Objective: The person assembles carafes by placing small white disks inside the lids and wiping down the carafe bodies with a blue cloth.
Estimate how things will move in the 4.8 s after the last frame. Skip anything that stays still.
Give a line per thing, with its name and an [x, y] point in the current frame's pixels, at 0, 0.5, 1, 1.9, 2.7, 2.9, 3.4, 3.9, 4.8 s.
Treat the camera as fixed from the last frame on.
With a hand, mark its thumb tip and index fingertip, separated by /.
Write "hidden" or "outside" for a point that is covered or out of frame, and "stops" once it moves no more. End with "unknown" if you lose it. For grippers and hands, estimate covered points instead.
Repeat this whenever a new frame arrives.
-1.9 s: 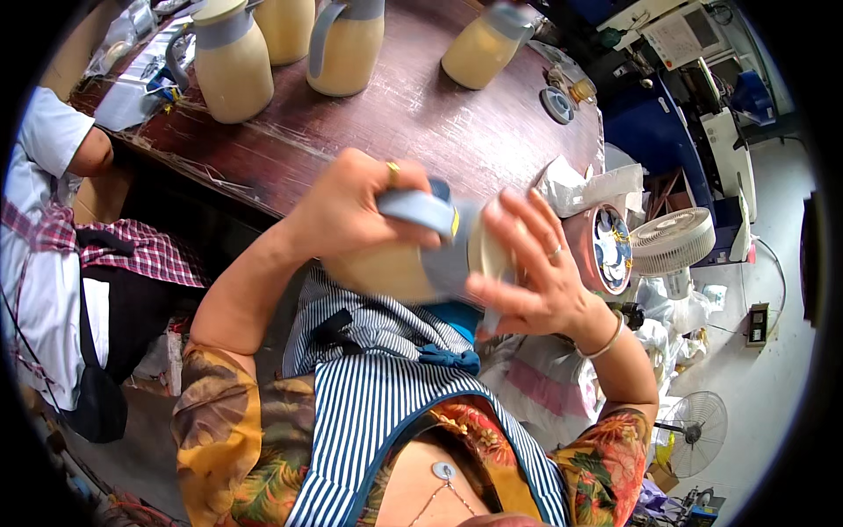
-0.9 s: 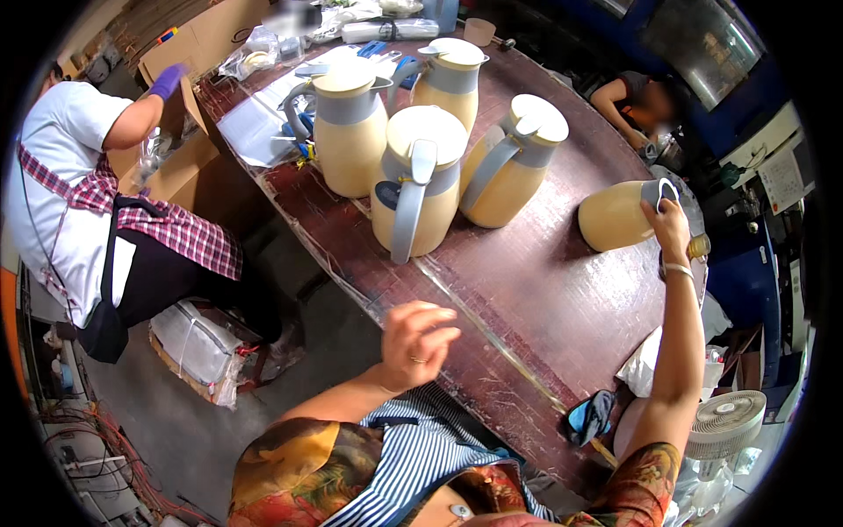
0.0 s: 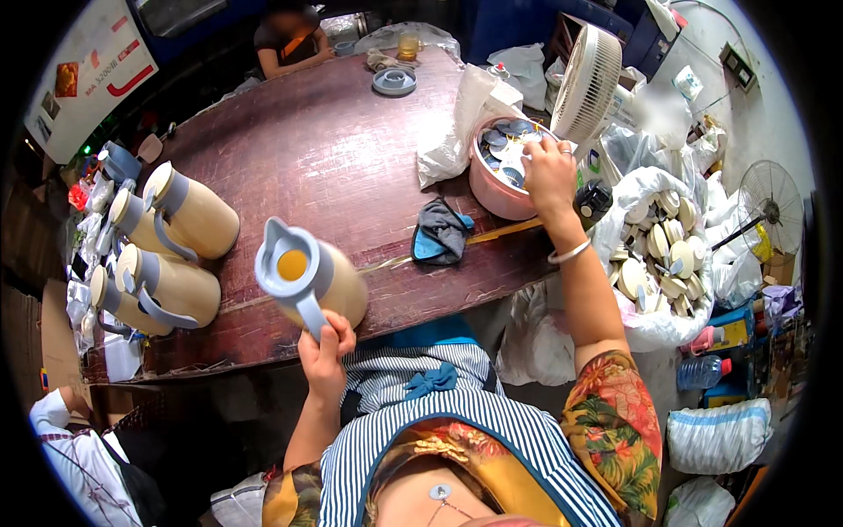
cream carafe with gray handle: [314, 279] [338, 262] [325, 257] [325, 257] [325, 257] [325, 257] [324, 263] [324, 285] [336, 393]
round white and navy tag with gold string: hidden [531, 154] [510, 165] [380, 356] [349, 267] [332, 279] [311, 313] [297, 336] [322, 384]
left hand: [323, 325]/[340, 326] [354, 317]/[345, 292] [345, 321]/[340, 330] [362, 352]/[368, 353] [330, 284]/[313, 253] [339, 291]/[345, 272] [326, 311]/[299, 302] [272, 319]/[251, 300] [336, 380]/[320, 343]
right hand: [525, 158]/[528, 152] [528, 147]/[535, 147] [524, 155]/[528, 155] [392, 371]/[389, 344] [358, 261]/[355, 250] [340, 286]/[333, 218] [318, 295]/[319, 280] [654, 238]/[667, 232] [432, 429]/[362, 394]

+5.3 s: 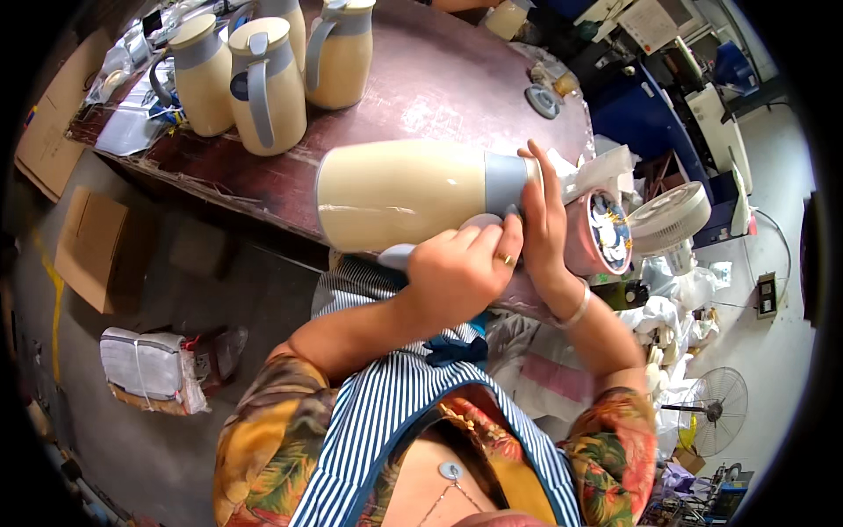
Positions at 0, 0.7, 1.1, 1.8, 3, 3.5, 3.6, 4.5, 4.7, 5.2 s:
cream carafe with gray handle: [421, 195] [428, 199] [361, 96] [312, 59] stops
cream carafe with gray handle: hidden [468, 19] [468, 19] [479, 34] [499, 217] [515, 202] [503, 205] stops
cream carafe lid with gray lever: [531, 182] [511, 179] [375, 51] [317, 8] stops
round white and navy tag with gold string: hidden hidden hidden hidden hidden [631, 212] [619, 210] [518, 275] [520, 285] [507, 299]
left hand: [495, 259]/[491, 231] [473, 240]/[455, 203] [383, 120]/[362, 101] [364, 180]/[367, 151] [436, 250]/[433, 251] [495, 253]/[490, 230] [483, 258]/[482, 227] [501, 299]/[501, 286] [493, 300]/[497, 281] [488, 313]/[494, 301]
right hand: [528, 191]/[530, 159] [475, 221]/[436, 191] [398, 159]/[437, 105] [468, 50]/[474, 35] [611, 200]/[614, 202] [638, 220]/[632, 218] [627, 219]/[620, 215] [537, 278]/[522, 269] [535, 285]/[521, 274] [526, 297]/[516, 293]

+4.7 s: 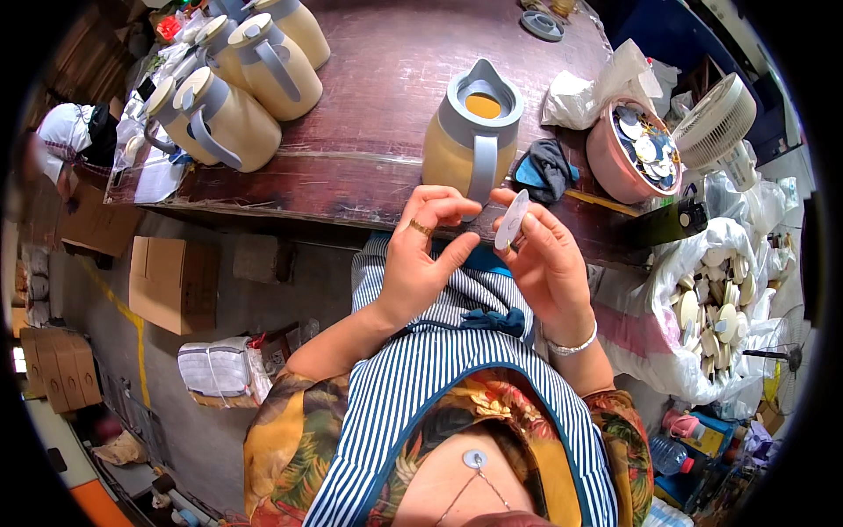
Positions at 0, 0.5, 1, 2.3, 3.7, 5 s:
cream carafe with gray handle: [470, 136] [470, 136] [470, 136] [444, 166] [388, 216] [383, 144]
cream carafe lid with gray lever: hidden hidden hidden hidden [470, 195] [500, 82]
round white and navy tag with gold string: [511, 220] [500, 240] [503, 205] [397, 196] [402, 238] [430, 162]
left hand: [483, 244]/[481, 221] [482, 259]/[483, 245] [418, 201]/[418, 196] [396, 155]/[384, 129] [420, 228]/[401, 179] [460, 173]/[448, 140]
right hand: [530, 216]/[510, 207] [522, 233]/[508, 230] [513, 214]/[507, 212] [720, 304]/[741, 302] [475, 260]/[424, 164] [465, 98]/[485, 47]

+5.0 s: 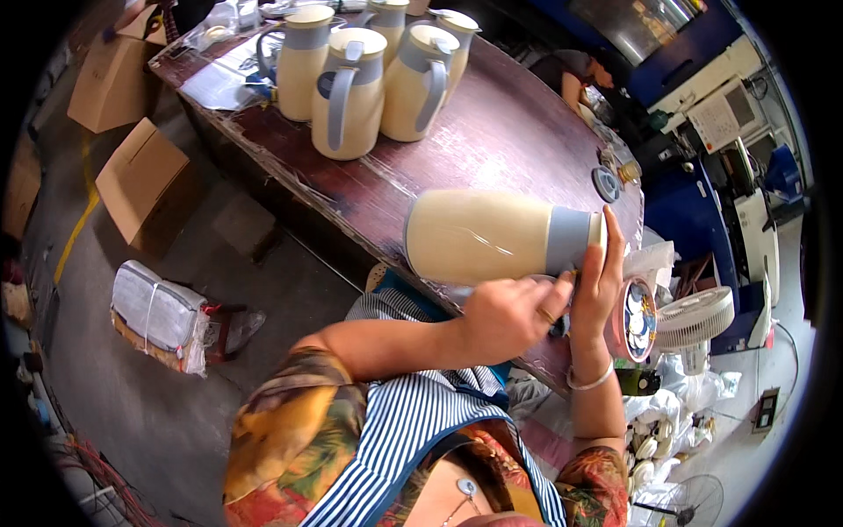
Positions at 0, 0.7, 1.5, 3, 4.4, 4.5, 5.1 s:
cream carafe with gray handle: [498, 237] [482, 230] [424, 115] stops
cream carafe lid with gray lever: [598, 244] [526, 205] [449, 68] stops
round white and navy tag with gold string: [540, 281] hidden hidden hidden [452, 115] stops
left hand: [556, 300]/[563, 275] [509, 235]/[497, 207] [478, 209]/[484, 201] [490, 203]/[491, 196] stops
right hand: [582, 248]/[605, 215] [516, 206]/[540, 161] [437, 228]/[443, 211] [488, 263]/[490, 242] [547, 246]/[529, 242] [493, 249]/[495, 245] [477, 272]/[480, 260]

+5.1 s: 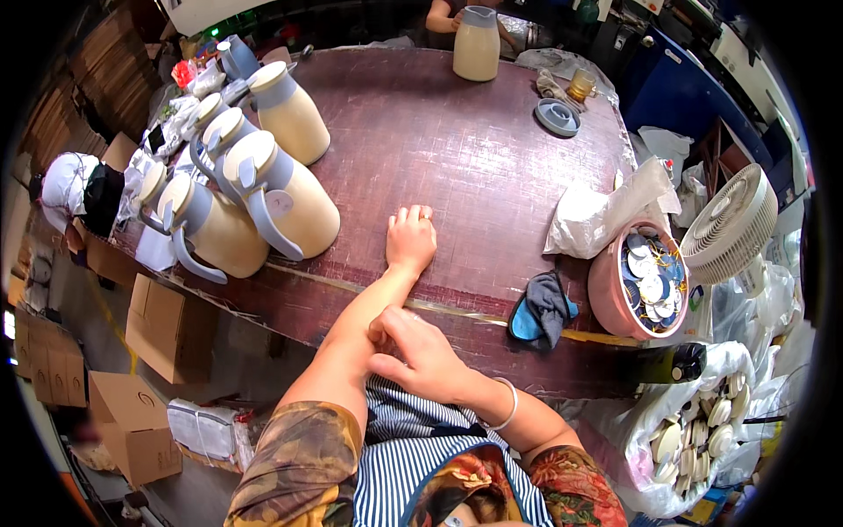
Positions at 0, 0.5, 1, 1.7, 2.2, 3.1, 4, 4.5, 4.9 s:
cream carafe with gray handle: [476, 45] [476, 45] [471, 109] [447, 262] [451, 263] [434, 314] [434, 314] [418, 326] [414, 310]
round white and navy tag with gold string: hidden hidden hidden hidden hidden [652, 309] [464, 346] [389, 324] [346, 308]
left hand: [429, 226]/[426, 217] [430, 226]/[427, 219] [439, 224]/[437, 215] [442, 340]/[462, 317] [437, 338]/[448, 319] [403, 422]/[400, 395] [415, 356]/[412, 323] [360, 330]/[381, 333] [371, 334]/[344, 308]
right hand: [361, 359]/[378, 333] [397, 301]/[395, 258] [484, 98]/[496, 82] [497, 297]/[523, 248] [513, 358]/[523, 336] [653, 310]/[638, 294] [463, 342]/[475, 329] [406, 364]/[440, 321] [432, 419]/[469, 390]

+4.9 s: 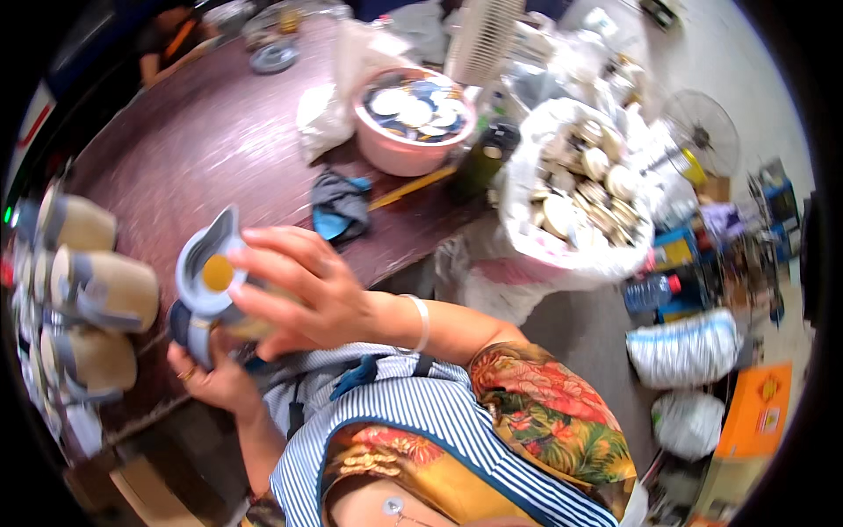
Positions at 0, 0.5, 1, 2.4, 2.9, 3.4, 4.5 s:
cream carafe with gray handle: [230, 283] [244, 293] [267, 304] [228, 446] [206, 308] [171, 195] [113, 269]
cream carafe lid with gray lever: hidden [606, 176] [389, 284] [196, 513] [164, 280] [149, 141] [81, 231]
round white and navy tag with gold string: [180, 323] [209, 319] [246, 314] hidden hidden hidden hidden
left hand: [211, 327]/[182, 324] [197, 340]/[174, 332] [269, 336]/[244, 343] [215, 374]/[196, 352] [209, 290]/[196, 298] [150, 346]/[143, 345] [158, 337]/[150, 334]
right hand: [263, 347]/[255, 296] [589, 183]/[607, 161] [505, 210]/[477, 156] [334, 419]/[254, 412] [214, 269]/[171, 193] [193, 189]/[195, 148] [143, 263]/[139, 244]

